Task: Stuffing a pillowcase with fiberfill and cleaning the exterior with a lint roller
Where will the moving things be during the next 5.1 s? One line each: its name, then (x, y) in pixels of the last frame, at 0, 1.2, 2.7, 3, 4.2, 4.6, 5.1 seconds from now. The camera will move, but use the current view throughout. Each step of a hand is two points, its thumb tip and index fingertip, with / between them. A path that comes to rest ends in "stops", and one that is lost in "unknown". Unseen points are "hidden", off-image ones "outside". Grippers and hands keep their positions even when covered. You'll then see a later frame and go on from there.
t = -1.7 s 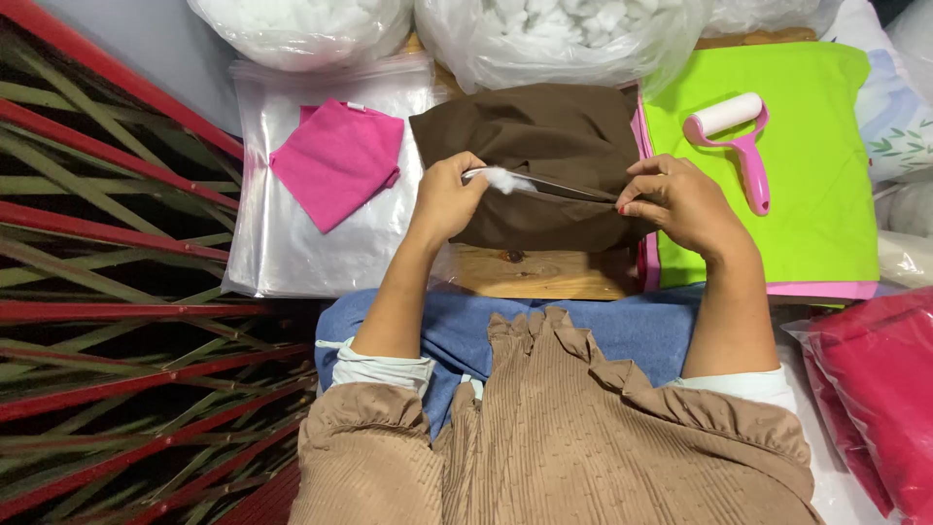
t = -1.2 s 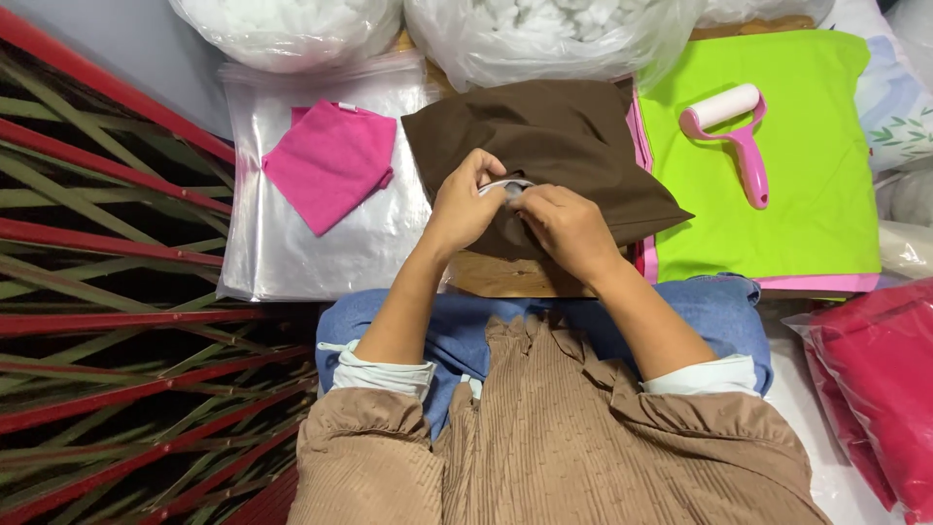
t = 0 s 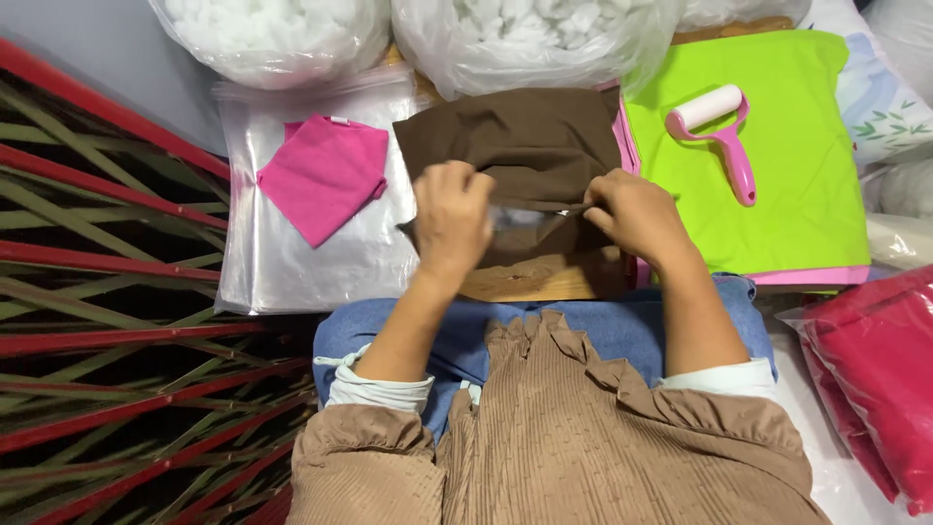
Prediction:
brown zippered pillowcase: (518, 172) (517, 170) (514, 214) (508, 193) (617, 204) (588, 238) (539, 143)
left hand: (479, 192)/(488, 191) (511, 208)/(507, 205) (492, 168)/(467, 143) (493, 160)/(467, 125) (527, 156)/(556, 119) (477, 142)/(459, 140) (429, 244)/(432, 238)
right hand: (594, 214)/(596, 205) (585, 214)/(588, 205) (521, 152)/(533, 121) (514, 135)/(533, 94) (758, 199)/(731, 162) (719, 120)/(690, 84) (623, 226)/(594, 213)

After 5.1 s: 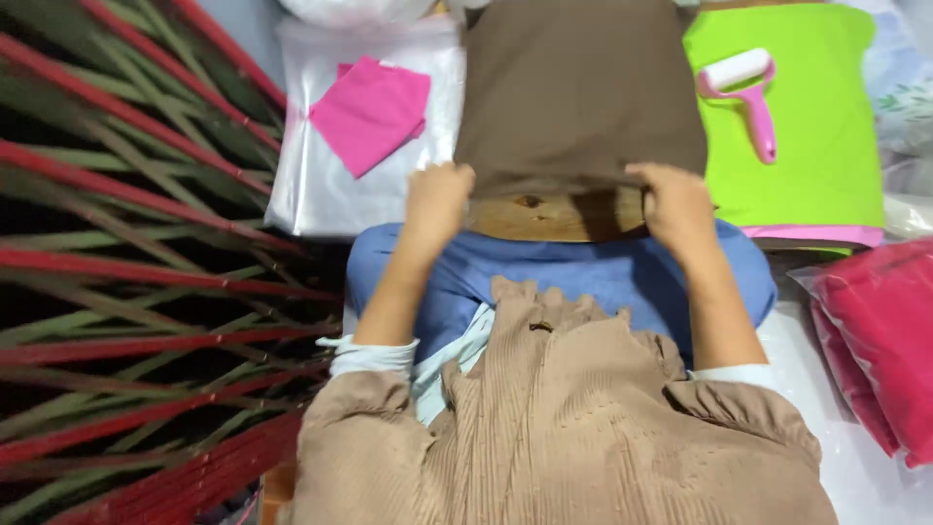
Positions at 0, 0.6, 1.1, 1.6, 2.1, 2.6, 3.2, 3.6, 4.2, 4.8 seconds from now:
brown zippered pillowcase: (579, 96) (575, 124) (564, 122) (567, 127) (585, 119) (579, 97) (574, 79) (579, 85) (572, 84) (564, 115)
left hand: (457, 195)/(460, 188) (545, 160)/(528, 127) (558, 93)/(552, 57) (549, 133)/(547, 106) (526, 160)/(527, 154) (515, 159)/(521, 135) (549, 136)/(554, 121) (550, 133)/(558, 133) (468, 93)/(472, 95) (463, 174)/(464, 164)
right hand: (656, 190)/(628, 175) (579, 151)/(593, 118) (574, 79)/(592, 40) (580, 133)/(598, 95) (536, 218)/(544, 181) (610, 115)/(609, 120) (557, 123)/(568, 103) (562, 130)/(561, 124) (664, 132)/(665, 131) (671, 179)/(682, 159)

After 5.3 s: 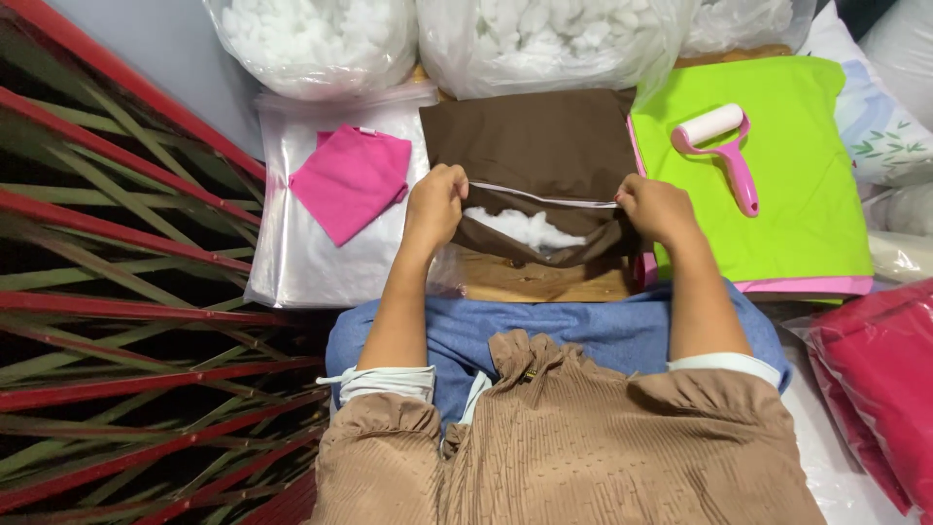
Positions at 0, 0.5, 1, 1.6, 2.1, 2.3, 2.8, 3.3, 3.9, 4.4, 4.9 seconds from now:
brown zippered pillowcase: (532, 172) (547, 153) (537, 179) (541, 173) (533, 167) (531, 156) (543, 147) (536, 163) stops
handful of white fiberfill: hidden hidden hidden hidden hidden hidden hidden hidden hidden outside (578, 36)
left hand: (455, 197)/(460, 199) (456, 135)/(466, 103) (494, 185)/(492, 134) (493, 130)/(503, 146) (498, 160)/(501, 151) (541, 176)/(542, 124) (544, 188)/(535, 143) (526, 191)/(526, 138) outside outside (554, 58)/(554, 47)
right hand: (623, 197)/(627, 199) (644, 134)/(650, 107) (598, 184)/(603, 112) (609, 124)/(591, 115) (606, 142)/(593, 113) (540, 177)/(553, 122) (548, 185)/(569, 126) (582, 176)/(592, 107) outside outside (622, 51)/(619, 32)

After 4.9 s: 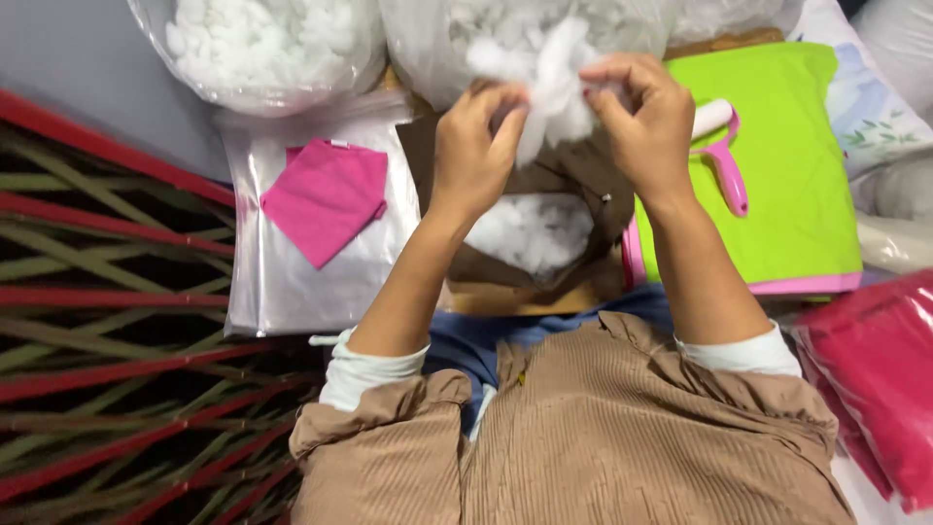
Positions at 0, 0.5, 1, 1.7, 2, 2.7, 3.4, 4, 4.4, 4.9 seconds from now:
handful of white fiberfill: (547, 85) (533, 239) (530, 229) (535, 236) (529, 232) (533, 241) (517, 227) (517, 227) hidden hidden
handful of white fiberfill: hidden hidden hidden hidden hidden hidden hidden (518, 58) (508, 221) (514, 237)
left hand: (522, 112)/(522, 100) (498, 252)/(493, 225) (502, 230)/(508, 212) (515, 261)/(511, 227) (514, 229)/(520, 211) (517, 243)/(526, 215) (485, 42)/outside (494, 88)/(491, 68) (476, 248)/(479, 218) (492, 233)/(495, 211)
right hand: (592, 98)/(588, 80) (563, 245)/(561, 207) (563, 228)/(551, 211) (561, 261)/(553, 222) (552, 233)/(539, 220) (550, 267)/(548, 246) (525, 40)/outside (553, 74)/(540, 56) (551, 255)/(526, 213) (523, 233)/(518, 224)

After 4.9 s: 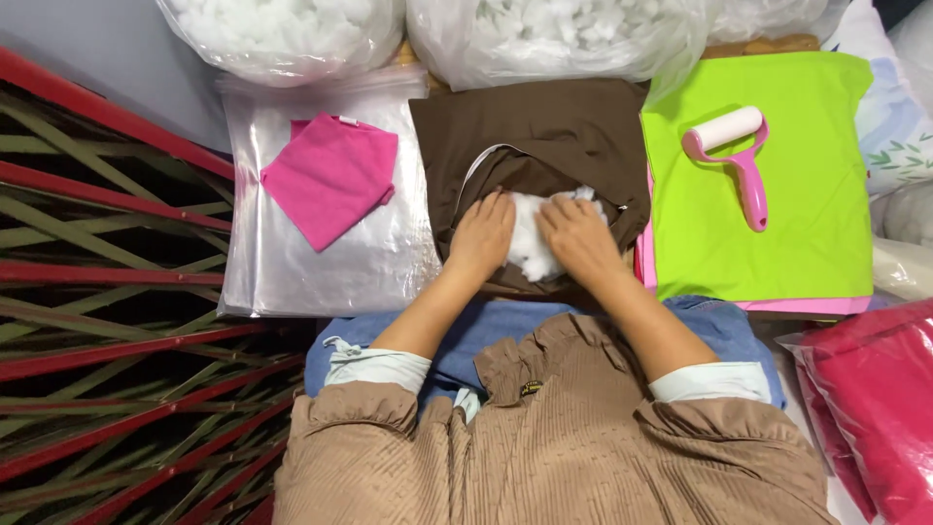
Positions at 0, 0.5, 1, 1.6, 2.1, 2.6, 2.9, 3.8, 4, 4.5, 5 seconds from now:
handful of white fiberfill: (531, 226) (541, 227) (545, 224) (549, 235) (547, 222) (543, 235) (539, 227) (545, 236) (545, 236) hidden hidden
handful of white fiberfill: hidden hidden hidden hidden hidden hidden hidden outside outside (546, 208) (552, 224)
left hand: (508, 220)/(512, 197) (544, 280)/(544, 205) (530, 263)/(527, 209) (525, 256)/(528, 203) (517, 284)/(530, 204) (531, 276)/(536, 213) (527, 262)/(532, 216) outside outside (506, 232)/(523, 219) (535, 230)/(548, 202)
right hand: (543, 225)/(538, 215) (542, 278)/(547, 211) (566, 256)/(542, 204) (584, 253)/(572, 212) (539, 250)/(535, 245) (575, 268)/(553, 232) (564, 258)/(545, 220) outside outside (570, 228)/(566, 199) (565, 224)/(561, 221)

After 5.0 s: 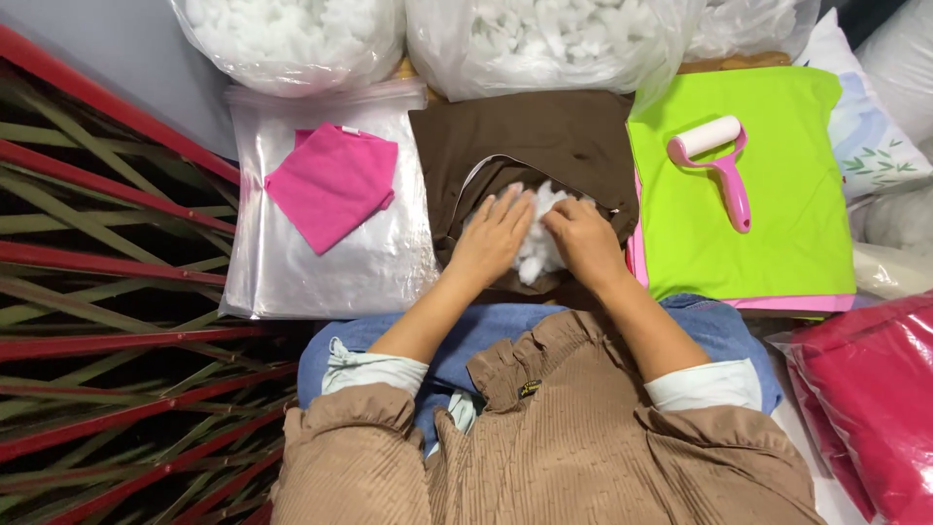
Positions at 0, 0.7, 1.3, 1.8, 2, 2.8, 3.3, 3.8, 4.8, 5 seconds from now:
left hand: (522, 233)/(533, 204) (522, 239)/(523, 210) (520, 251)/(524, 214) (505, 228)/(506, 203) (514, 265)/(511, 200) (472, 217)/(474, 219) (477, 230)/(476, 200) (514, 249)/(510, 202) (440, 239)/(440, 233) (415, 217)/(419, 204)
right hand: (550, 227)/(546, 224) (546, 237)/(528, 209) (542, 278)/(533, 206) (529, 245)/(513, 197) (562, 260)/(546, 199) (564, 218)/(564, 207) (590, 230)/(577, 196) (532, 249)/(525, 202) (641, 203)/(641, 195) (668, 189)/(667, 178)

